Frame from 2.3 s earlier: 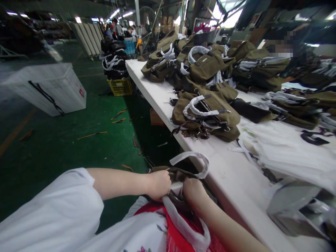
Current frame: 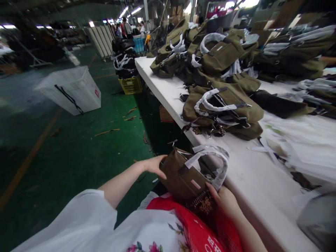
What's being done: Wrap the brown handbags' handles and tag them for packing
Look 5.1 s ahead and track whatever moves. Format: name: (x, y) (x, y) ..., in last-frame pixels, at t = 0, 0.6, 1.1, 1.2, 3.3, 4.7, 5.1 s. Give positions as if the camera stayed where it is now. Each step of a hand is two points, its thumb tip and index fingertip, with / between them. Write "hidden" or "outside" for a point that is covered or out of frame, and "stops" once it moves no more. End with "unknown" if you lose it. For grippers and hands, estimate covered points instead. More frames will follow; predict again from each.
brown handbag with white-wrapped handles: (192, 182) (178, 180) (181, 185) (181, 186) (187, 180) (255, 189) (239, 180)
left hand: (167, 177)/(171, 155) (178, 146)/(180, 148) (190, 186)/(185, 187) (194, 188)/(188, 188) (161, 145)/(163, 140) (253, 175)/(265, 163) (235, 170)/(253, 160)
right hand: (207, 183)/(207, 190) (184, 191)/(189, 194) (227, 191)/(223, 194) (217, 187)/(213, 196) unknown

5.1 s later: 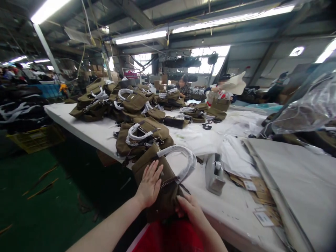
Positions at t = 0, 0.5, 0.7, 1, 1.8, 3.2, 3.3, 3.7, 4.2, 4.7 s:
brown handbag with white-wrapped handles: (162, 185) (141, 224) (146, 220) (156, 214) (159, 208) (160, 203) (159, 202) (159, 204) (164, 207) (162, 203)
left hand: (159, 178)/(163, 165) (123, 208)/(111, 191) (126, 201)/(112, 186) (147, 191)/(144, 176) (146, 173)/(144, 169) (181, 223)/(178, 235) (178, 218)/(174, 223) (177, 219)/(172, 216) (175, 223)/(175, 218) (177, 202)/(177, 199)
right hand: (178, 195)/(178, 205) (172, 236)/(175, 242) (171, 208)/(174, 218) (189, 194)/(191, 205) (229, 220)/(221, 205) (186, 230)/(176, 217) (187, 221)/(182, 218) (186, 215)/(189, 214) (177, 229)/(176, 236) (177, 211)/(175, 212)

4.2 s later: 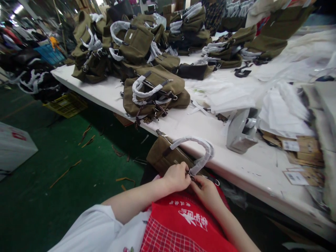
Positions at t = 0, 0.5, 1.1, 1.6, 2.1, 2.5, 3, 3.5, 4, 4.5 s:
brown handbag with white-wrapped handles: (177, 162) (174, 162) (193, 169) (210, 179) (229, 187) (231, 192) (226, 189) (224, 186) (224, 186) (222, 184)
left hand: (188, 175)/(188, 172) (192, 164)/(191, 159) (212, 139)/(215, 136) (245, 181)/(250, 180) (257, 195)/(254, 191) (269, 203)/(254, 198) (272, 209)/(254, 198) (253, 200)/(249, 197) (251, 193)/(246, 194) (242, 184)/(238, 187)
right hand: (190, 181)/(188, 185) (191, 171)/(189, 171) (211, 143)/(211, 147) (245, 187)/(243, 189) (294, 206)/(292, 223) (284, 210)/(273, 216) (274, 208)/(261, 208) (254, 199)/(246, 206) (261, 201)/(262, 201) (255, 195)/(253, 205)

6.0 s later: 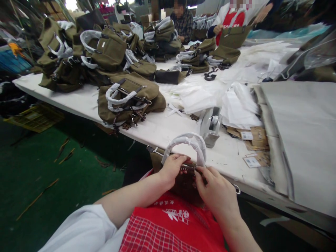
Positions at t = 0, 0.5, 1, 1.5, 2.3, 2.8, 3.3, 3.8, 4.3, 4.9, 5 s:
brown handbag with white-wrapped handles: (184, 175) (184, 176) (185, 177) (184, 175) (184, 180) (185, 181) (181, 178) (181, 177) (179, 176) stops
left hand: (187, 158)/(190, 161) (189, 180)/(192, 184) (195, 182)/(194, 187) (199, 175)/(203, 178) (196, 162)/(196, 165) unknown
right hand: (197, 173)/(197, 170) (202, 178)/(199, 177) (204, 184)/(200, 180) (201, 171)/(199, 173) (210, 170)/(210, 162) (219, 178)/(213, 168) (210, 185)/(206, 167) (208, 186)/(202, 169) (209, 185)/(200, 165) (210, 190)/(201, 169) (210, 191)/(201, 169)

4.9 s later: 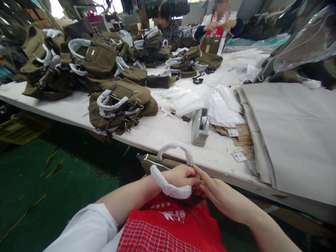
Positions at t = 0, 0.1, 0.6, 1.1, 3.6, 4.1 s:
brown handbag with white-wrapped handles: (172, 178) (172, 178) (180, 178) (174, 183) (168, 185) (168, 178)
left hand: (201, 183)/(201, 189) (202, 184)/(202, 190) (181, 172)/(187, 169) (176, 158)/(176, 161) (187, 174)/(179, 178) (168, 141)/(173, 146)
right hand: (202, 185)/(193, 166) (202, 186)/(193, 166) (204, 180)/(201, 170) (196, 173)/(193, 183) (182, 134)/(183, 130) unknown

